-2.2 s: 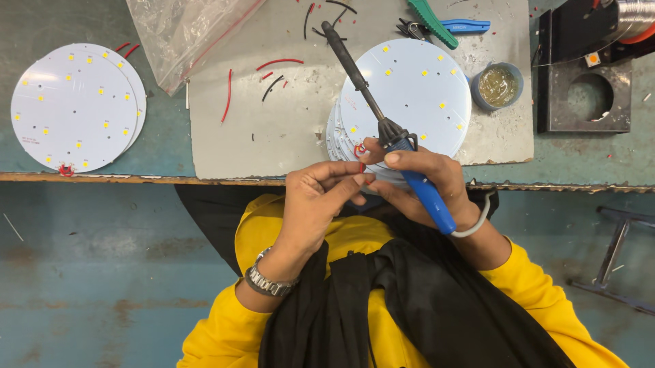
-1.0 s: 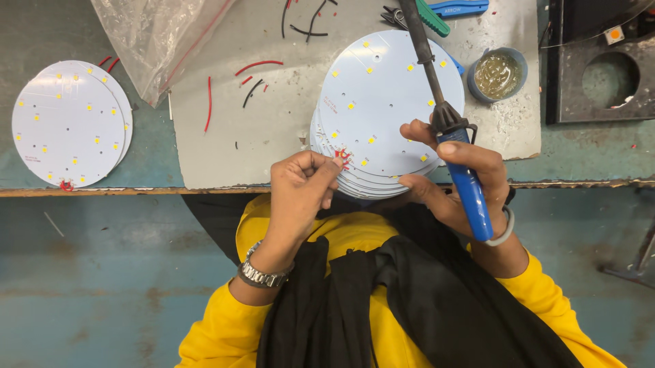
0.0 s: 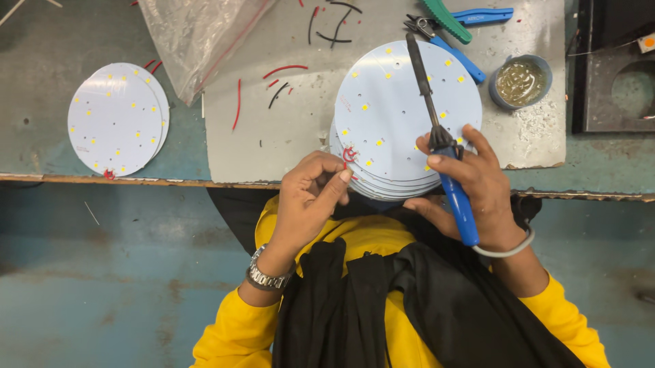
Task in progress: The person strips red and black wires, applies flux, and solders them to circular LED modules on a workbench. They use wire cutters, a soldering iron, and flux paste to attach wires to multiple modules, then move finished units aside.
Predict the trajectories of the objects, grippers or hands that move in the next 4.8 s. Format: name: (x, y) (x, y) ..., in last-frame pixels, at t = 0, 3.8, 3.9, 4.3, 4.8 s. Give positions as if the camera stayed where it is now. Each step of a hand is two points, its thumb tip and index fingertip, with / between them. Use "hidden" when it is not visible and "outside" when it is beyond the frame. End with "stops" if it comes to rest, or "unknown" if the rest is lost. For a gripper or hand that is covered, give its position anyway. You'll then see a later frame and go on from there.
green-handled wire stripper: (445, 18) hidden (551, 60) (505, 249) (462, 256)
round white LED board: (408, 110) (78, 178) (78, 178) (78, 178) hidden
short red wire: hidden hidden (314, 232) (323, 215) (402, 255)
left hand: (347, 175)/(348, 176) (310, 228)/(320, 221) (306, 225)/(314, 217) (317, 226)/(323, 211) (395, 260)/(401, 259)

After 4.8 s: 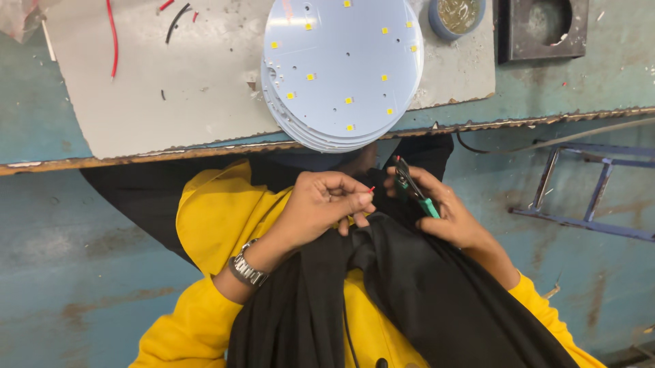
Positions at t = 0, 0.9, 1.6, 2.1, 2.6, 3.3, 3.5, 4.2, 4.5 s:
green-handled wire stripper: (412, 189) (392, 197) (390, 196) (387, 198) (390, 206) (414, 210) (407, 219) (433, 193) (423, 191)
short red wire: (369, 191) (374, 175) (373, 174) hidden hidden (413, 185) (407, 187) (386, 191) (383, 187)
left hand: (364, 197)/(368, 196) (370, 184)/(372, 180) (369, 178)/(370, 176) (368, 183)/(367, 182) (373, 188)/(373, 187) (411, 200)/(397, 193) (416, 202)/(399, 209) (391, 197)/(389, 190) (386, 193)/(391, 178)
right hand: (423, 224)/(397, 170) (401, 231)/(372, 182) (389, 219)/(377, 178) (385, 222)/(375, 184) (380, 225)/(380, 201) (402, 230)/(400, 200) (390, 231)/(393, 209) (420, 228)/(416, 184) (414, 229)/(405, 185)

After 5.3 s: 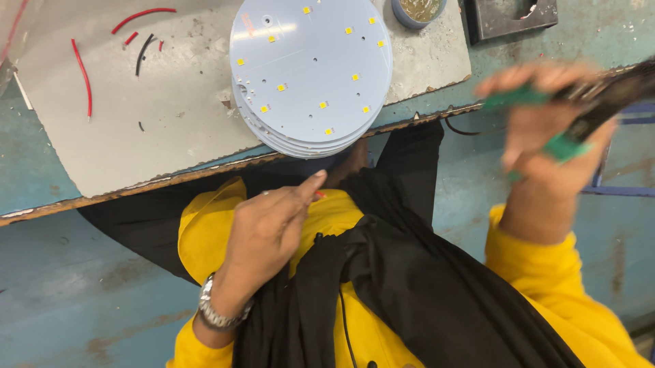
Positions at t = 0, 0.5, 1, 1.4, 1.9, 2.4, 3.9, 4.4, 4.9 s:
green-handled wire stripper: (573, 107) outside outside stops
small blue flux cup: (419, 9) (419, 9) (419, 9) (407, 7) (399, 102) (395, 113) (425, 31) stops
round white LED board: (311, 63) (311, 63) (311, 63) (311, 63) (311, 63) (311, 63) (311, 63) (319, 53) (312, 49)
short red wire: (318, 194) (274, 195) (286, 169) (317, 151) (385, 136) (383, 135) (247, 66) (274, 117) (277, 118)
left hand: (306, 203)/(320, 177) (264, 204)/(259, 205) (276, 181)/(267, 176) (307, 162)/(302, 156) (371, 150)/(367, 148) (374, 146)/(367, 145) (237, 79)/(228, 73) (266, 127)/(259, 108) (270, 125)/(263, 106)

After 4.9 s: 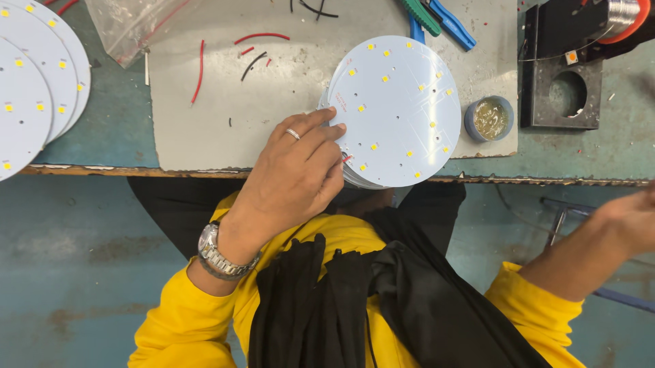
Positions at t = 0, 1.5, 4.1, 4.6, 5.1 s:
blue soldering iron: hidden (481, 153) hidden (604, 86) (484, 151)
left hand: (338, 164)/(339, 146) (345, 160)/(343, 139) (336, 169)/(329, 167) stops
right hand: outside (503, 140)/(498, 138) unknown

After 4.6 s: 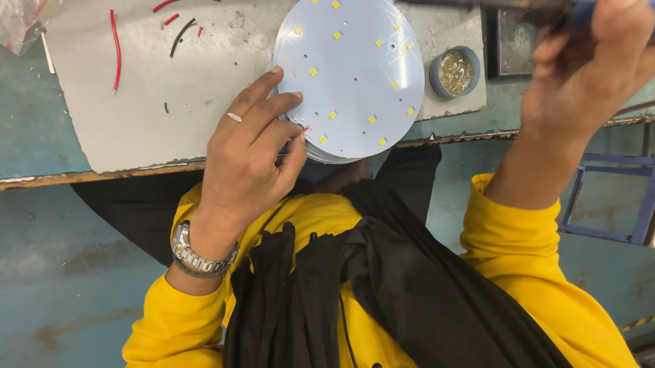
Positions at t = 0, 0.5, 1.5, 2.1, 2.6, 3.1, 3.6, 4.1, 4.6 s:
blue soldering iron: (573, 12) (453, 97) (445, 104) (434, 113) (438, 107) (432, 114) (487, 98) outside hidden
short red wire: (305, 130) (308, 130) (310, 128) (310, 130) (310, 129) (308, 129) (309, 128) (291, 144) (307, 130)
left hand: (300, 134)/(293, 135) (303, 132)/(294, 133) (307, 133)/(299, 125) (306, 134)/(301, 125) (306, 134)/(301, 121) (306, 132)/(300, 121) (305, 134)/(298, 127) (293, 153)/(293, 141) (299, 143)/(307, 134)
right hand: (629, 5)/(593, 20) (476, 81)/(466, 81) (460, 94)/(456, 90) (448, 104)/(446, 99) (452, 97)/(449, 94) (445, 103)/(444, 99) (518, 95)/(512, 87) outside (639, 36)/(623, 45)

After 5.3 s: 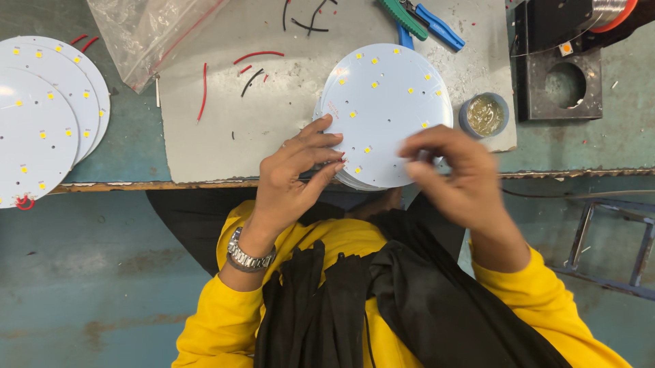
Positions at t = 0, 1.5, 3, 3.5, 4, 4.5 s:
green-handled wire stripper: (401, 15) (401, 15) hidden hidden hidden (385, 157)
short red wire: (342, 160) (340, 160) (338, 163) (338, 164) (330, 155) (328, 146)
left hand: (339, 166)/(338, 158) (335, 165)/(332, 160) (333, 165)/(330, 161) (335, 167)/(332, 164) (324, 165)/(319, 160) (329, 155)/(322, 156)
right hand: (413, 167)/(410, 149) (364, 157)/(350, 146) unknown

